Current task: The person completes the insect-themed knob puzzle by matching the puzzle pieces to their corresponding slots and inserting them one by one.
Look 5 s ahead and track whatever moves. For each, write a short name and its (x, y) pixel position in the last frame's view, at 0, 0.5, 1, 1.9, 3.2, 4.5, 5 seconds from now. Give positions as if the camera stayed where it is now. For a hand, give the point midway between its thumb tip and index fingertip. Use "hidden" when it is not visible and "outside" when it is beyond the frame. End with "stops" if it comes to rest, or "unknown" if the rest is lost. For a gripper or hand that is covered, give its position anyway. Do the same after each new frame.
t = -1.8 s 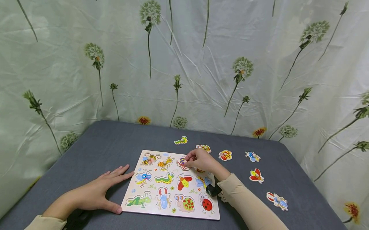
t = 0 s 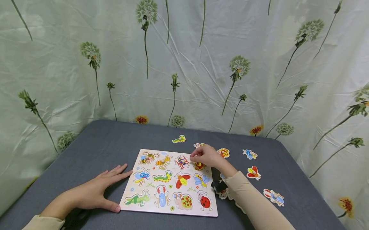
right hand: (189, 160) (196, 158) (207, 151) (222, 154) (223, 156) stops

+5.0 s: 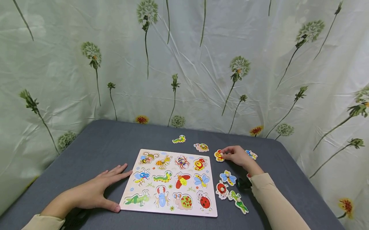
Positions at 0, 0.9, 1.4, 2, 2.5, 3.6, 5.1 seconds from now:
red and yellow butterfly puzzle piece: (220, 155) (214, 155) (210, 156) (205, 160) (200, 162) stops
right hand: (220, 156) (215, 156) (211, 157) (205, 160) (200, 162) (199, 165) (202, 163)

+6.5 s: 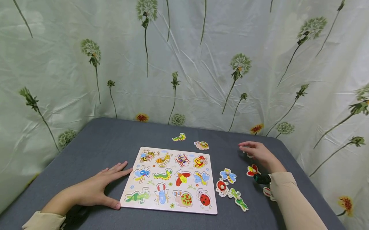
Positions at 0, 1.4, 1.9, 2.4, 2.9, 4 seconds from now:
right hand: (238, 148) (250, 152) (250, 153) (250, 153) (250, 153) (248, 155)

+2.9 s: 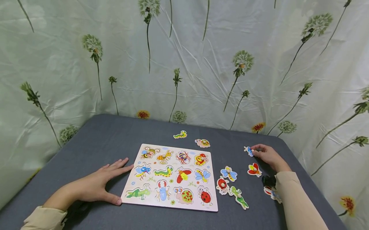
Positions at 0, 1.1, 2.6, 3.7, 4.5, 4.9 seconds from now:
blue ant puzzle piece: (250, 151) (247, 151) (232, 146) (212, 147) (199, 150) (190, 149)
right hand: (251, 151) (249, 154) (232, 147) (213, 148) (200, 152) (190, 151)

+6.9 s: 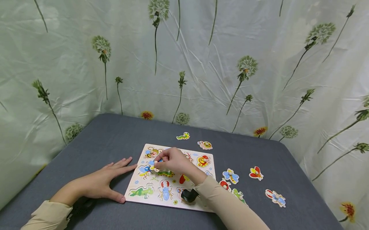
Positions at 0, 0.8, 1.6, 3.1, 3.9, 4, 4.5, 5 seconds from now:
blue ant puzzle piece: (152, 166) (145, 170) stops
right hand: (152, 166) (144, 171) (143, 173) (145, 167) (168, 148) (171, 146) (180, 138) (181, 136)

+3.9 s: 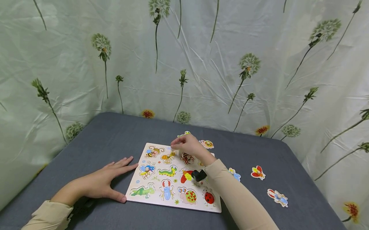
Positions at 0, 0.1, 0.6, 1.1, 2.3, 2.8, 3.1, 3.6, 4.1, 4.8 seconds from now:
green caterpillar puzzle piece: (184, 134) (184, 134) (184, 136) (184, 136) (184, 139) (183, 140) (183, 140) (183, 140) (184, 141) (182, 145)
right hand: (169, 147) (172, 145) (181, 138) (182, 136) (182, 139) (183, 140) (183, 139) (183, 140) (183, 141) (182, 146)

